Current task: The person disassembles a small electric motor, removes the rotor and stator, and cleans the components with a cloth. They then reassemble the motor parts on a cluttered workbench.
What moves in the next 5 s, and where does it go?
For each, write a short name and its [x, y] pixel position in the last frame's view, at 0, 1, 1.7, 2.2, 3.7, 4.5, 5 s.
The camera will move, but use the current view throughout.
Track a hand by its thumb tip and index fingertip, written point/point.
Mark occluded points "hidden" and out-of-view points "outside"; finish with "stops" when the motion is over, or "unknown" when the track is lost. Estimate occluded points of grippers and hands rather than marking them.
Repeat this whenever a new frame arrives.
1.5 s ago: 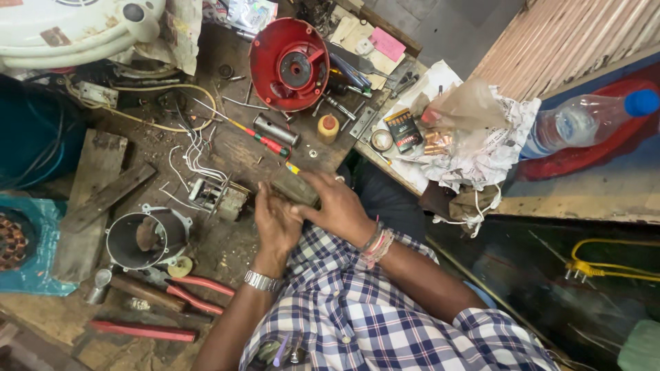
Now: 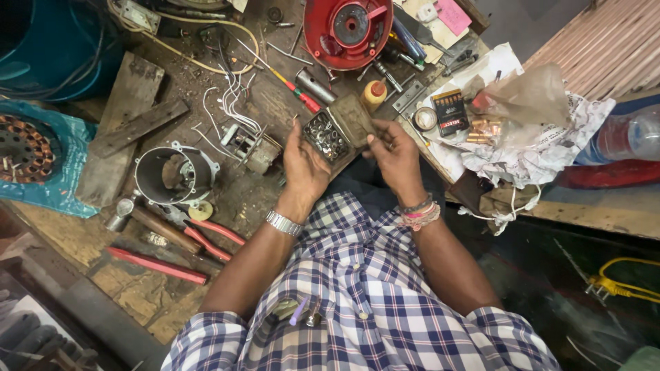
small hinged metal tin: [338, 130] [337, 151] [326, 158] [329, 165] [326, 145] [328, 134] [317, 113]
crumpled white printed paper: [536, 146] [536, 146] [536, 146] [528, 154] [342, 112] [351, 116] [345, 91]
left hand: [296, 120]/[324, 116] [318, 138]/[331, 132] [311, 151]/[320, 135] [317, 156]/[326, 142] [320, 134]/[303, 117] [323, 124]/[302, 115] [306, 105]/[293, 97]
right hand: [370, 136]/[369, 121] [336, 169]/[343, 138] [483, 131]/[500, 114] [542, 164]/[553, 147] [384, 132]/[385, 112] [405, 149]/[400, 138] [324, 155]/[318, 131]

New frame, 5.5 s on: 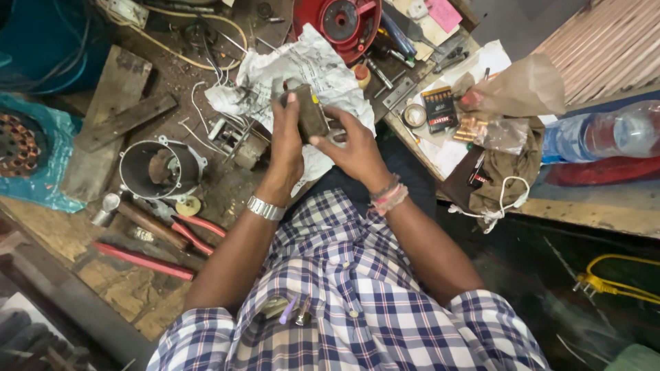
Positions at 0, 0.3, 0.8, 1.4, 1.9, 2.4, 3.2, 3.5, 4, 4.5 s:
small hinged metal tin: [308, 111] [307, 123] [322, 116] [324, 109] [324, 107] [323, 105] [312, 92] stops
bunch of small metal washers: hidden hidden [315, 121] [316, 115] [316, 118] [310, 135] stops
left hand: [290, 100]/[290, 89] [297, 108]/[298, 104] [297, 97]/[300, 93] [300, 107]/[290, 86] [299, 115]/[295, 80] [299, 116]/[289, 86] [299, 114]/[288, 83] [298, 114]/[287, 85] [292, 110]/[287, 81] [290, 92]/[314, 89]
right hand: [316, 144]/[329, 112] [314, 134]/[321, 107] [337, 127]/[334, 106] [346, 121]/[346, 104] [346, 120]/[348, 104] [350, 115]/[357, 95] [307, 109]/[307, 104] [305, 105]/[310, 104] [324, 102]/[324, 108] [315, 106]/[312, 101]

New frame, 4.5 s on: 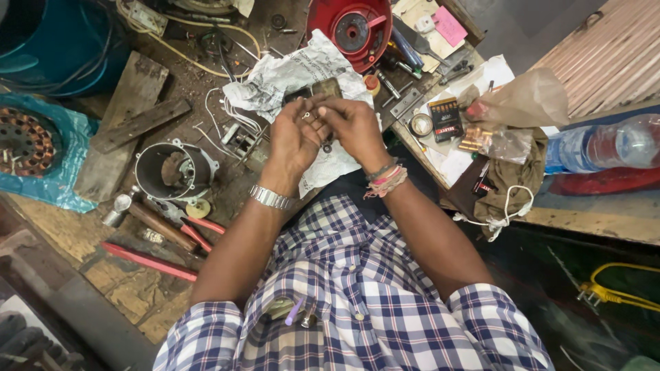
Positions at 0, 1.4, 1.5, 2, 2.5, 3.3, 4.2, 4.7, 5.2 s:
left hand: [299, 99]/[322, 97] [290, 95]/[324, 85] [292, 97]/[322, 86] [271, 89]/[301, 78] [286, 88]/[303, 75] [264, 143]/[253, 118] [306, 179]/[303, 171] [309, 117]/[304, 113] [294, 107]/[297, 107]
right hand: [323, 112]/[320, 108] [323, 116]/[325, 106] [321, 119]/[321, 112] [326, 107]/[332, 99] [348, 121]/[349, 119] [321, 150]/[322, 146] [344, 143]/[341, 130] [346, 119]/[355, 109] [347, 128]/[331, 116]

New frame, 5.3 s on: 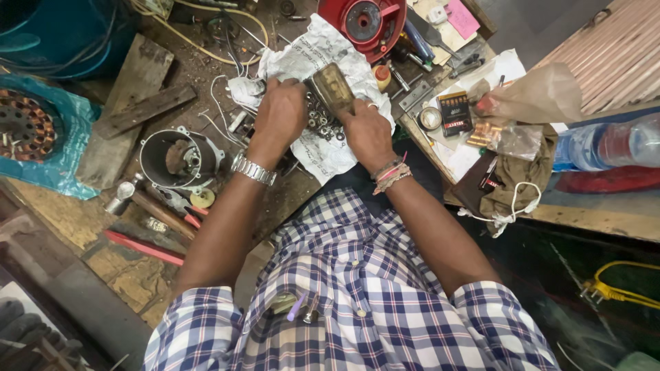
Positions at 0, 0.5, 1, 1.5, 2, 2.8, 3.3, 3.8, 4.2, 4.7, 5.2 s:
small hinged metal tin: [326, 92] [327, 92] [317, 101] [341, 101] [474, 28] [457, 6] stops
crumpled white printed paper: [315, 62] [315, 62] [315, 62] [315, 62] [315, 62] [315, 62] [334, 79] [345, 75] stops
motor stator with white wires: [241, 125] [241, 125] [241, 125] [241, 125] [241, 125] [241, 125] [241, 125] [257, 127] [263, 129] [258, 112] [255, 109]
motor rotor with fan: hidden hidden hidden hidden hidden hidden hidden [292, 156] [283, 143] [279, 137] [272, 140]
left hand: [298, 101]/[301, 102] [300, 94]/[297, 91] [295, 86]/[291, 86] [271, 75]/[269, 71] [284, 150]/[281, 145] [302, 171]/[299, 172] [292, 184]/[291, 185] [279, 158]/[277, 147] [269, 120]/[265, 110] [261, 99]/[254, 100] [248, 95]/[242, 100]
right hand: [350, 122]/[338, 112] [356, 106]/[353, 96] [317, 135]/[327, 108] [339, 130]/[348, 103] [470, 50]/[481, 32] [376, 116]/[384, 103] [386, 103]/[393, 97] [290, 187]/[303, 138] [279, 170]/[294, 126] [296, 174]/[310, 128] [262, 171]/[291, 127]

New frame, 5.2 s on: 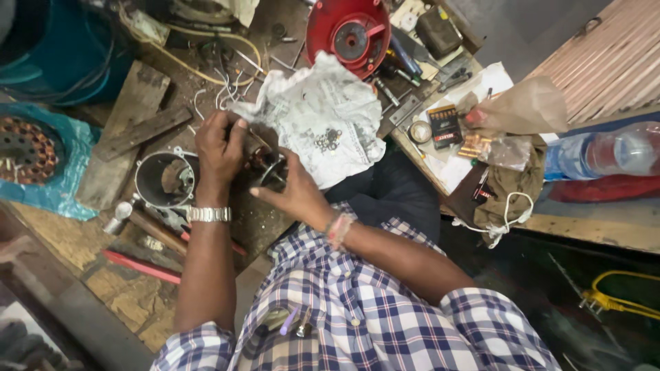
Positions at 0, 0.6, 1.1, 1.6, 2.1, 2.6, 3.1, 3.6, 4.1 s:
motor stator with white wires: [243, 141] [255, 129] [241, 163] stops
motor rotor with fan: [265, 163] [321, 167] [315, 143] [301, 139] [308, 133] [311, 137] [306, 134] [308, 120] [304, 121]
small yellow oil bottle with red cap: [372, 89] [372, 89] [372, 89] [372, 89] [372, 89] [372, 89] [388, 75] [387, 38] [365, 44]
left hand: [241, 122]/[236, 127] [260, 128]/[253, 130] [269, 110]/[274, 104] [256, 106]/[263, 107] [283, 111]/[273, 86] [323, 146]/[296, 90] [319, 145]/[296, 90] [324, 133]/[292, 78] [322, 132]/[288, 72]
right hand: [256, 192]/[283, 149] [337, 187]/[339, 163] [338, 170]/[334, 138] [321, 167]/[323, 131] [329, 165]/[328, 129] [401, 105]/[408, 84] [376, 91]/[389, 64] [392, 53]/[379, 31] [370, 61]/[357, 37]

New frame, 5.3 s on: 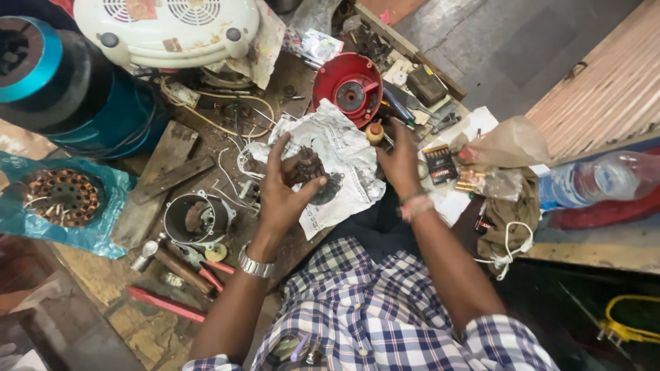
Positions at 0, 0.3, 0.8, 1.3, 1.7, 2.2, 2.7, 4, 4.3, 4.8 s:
motor stator with white wires: [252, 193] [252, 193] [252, 193] [264, 189] [267, 192] [168, 95] [270, 114] [286, 131] [287, 129] [289, 125]
motor rotor with fan: [310, 171] [332, 173] [341, 177] [352, 176] [351, 177] [321, 176] [313, 163] stops
left hand: [323, 182]/[288, 135] [341, 181]/[307, 129] [301, 202]/[271, 182] [285, 196]/[251, 193] [293, 197]/[258, 194] [228, 124]/[117, 77] [303, 133]/[186, 55] [306, 148]/[209, 81] [310, 146]/[210, 80] [293, 157]/[271, 89]
right hand: [376, 148]/[392, 120] [367, 190]/[357, 165] [367, 203]/[347, 172] [376, 201]/[357, 169] [376, 203]/[359, 171] [351, 201]/[332, 167] [342, 184]/[317, 147] [333, 177]/[323, 137] [332, 176]/[318, 137] [326, 180]/[323, 141]

